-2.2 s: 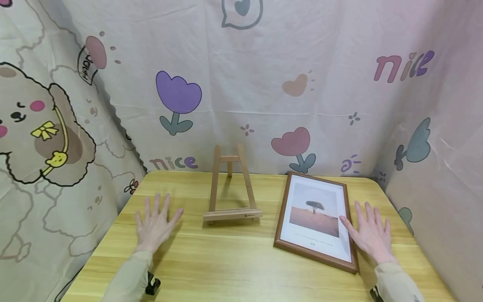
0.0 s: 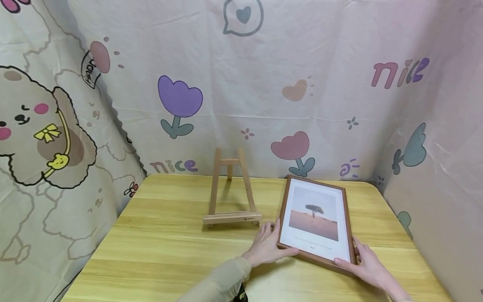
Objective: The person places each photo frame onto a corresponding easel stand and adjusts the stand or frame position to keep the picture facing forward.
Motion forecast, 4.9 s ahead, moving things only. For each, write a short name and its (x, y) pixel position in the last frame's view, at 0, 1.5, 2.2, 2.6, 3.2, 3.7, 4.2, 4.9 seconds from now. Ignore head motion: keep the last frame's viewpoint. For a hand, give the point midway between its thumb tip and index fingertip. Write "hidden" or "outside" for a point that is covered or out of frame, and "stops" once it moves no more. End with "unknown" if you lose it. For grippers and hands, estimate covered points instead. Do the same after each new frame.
wooden photo frame with tree picture: (315, 223) (315, 222) (316, 216) (317, 214) (319, 211) (317, 204) (314, 194) (301, 180)
left hand: (284, 236) (285, 237) (283, 237) (283, 236) (285, 233) (282, 228) (278, 222) (265, 212)
right hand: (343, 250) (343, 255) (342, 252) (341, 251) (344, 250) (347, 244) (344, 236) (328, 221)

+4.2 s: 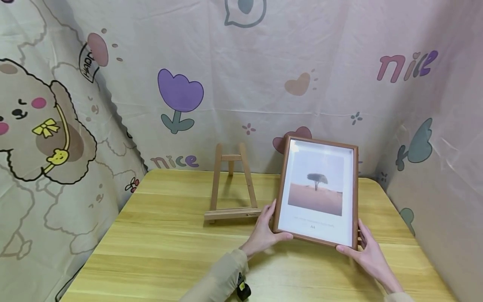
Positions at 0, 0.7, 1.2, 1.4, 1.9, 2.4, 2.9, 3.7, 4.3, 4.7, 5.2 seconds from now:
wooden photo frame with tree picture: (316, 191) (303, 177) (289, 171) (284, 168) (266, 162) (249, 160) (238, 161) (232, 163) stops
left hand: (280, 219) (266, 208) (253, 205) (247, 204) (230, 200) (217, 200) (208, 200) (202, 200) stops
right hand: (346, 233) (330, 219) (315, 211) (309, 207) (293, 202) (276, 197) (266, 196) (259, 197) stops

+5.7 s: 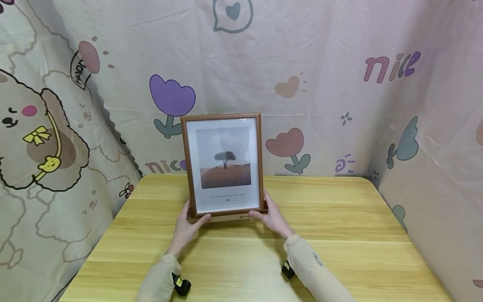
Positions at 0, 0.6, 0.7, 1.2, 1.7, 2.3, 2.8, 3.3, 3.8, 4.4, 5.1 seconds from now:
wooden photo frame with tree picture: (224, 165) (224, 165) (224, 165) (224, 165) (224, 165) (224, 165) (224, 166) (225, 165) (230, 164) (235, 164) (240, 164)
small wooden easel stand: (228, 218) (228, 218) (228, 218) (228, 218) (228, 218) (228, 218) (228, 219) (229, 218) (234, 217) (237, 217) (242, 216)
left hand: (193, 209) (192, 209) (192, 209) (193, 207) (194, 207) (193, 206) (193, 206) (194, 206) (198, 205) (202, 204) (207, 203)
right hand: (252, 201) (252, 201) (252, 201) (253, 201) (253, 199) (253, 200) (253, 200) (254, 199) (257, 199) (261, 199) (266, 200)

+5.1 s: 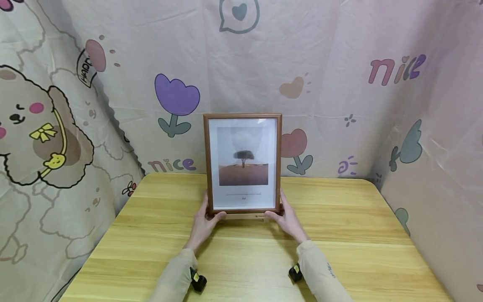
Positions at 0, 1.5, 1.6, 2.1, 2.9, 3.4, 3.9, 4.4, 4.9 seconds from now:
wooden photo frame with tree picture: (244, 164) (256, 164) (257, 164) (260, 164) (263, 164) stops
small wooden easel stand: (244, 216) (254, 216) (255, 216) (258, 217) (260, 217) stops
left hand: (210, 203) (221, 201) (222, 201) (225, 201) stops
right hand: (269, 201) (280, 202) (281, 202) (284, 203) (287, 203) stops

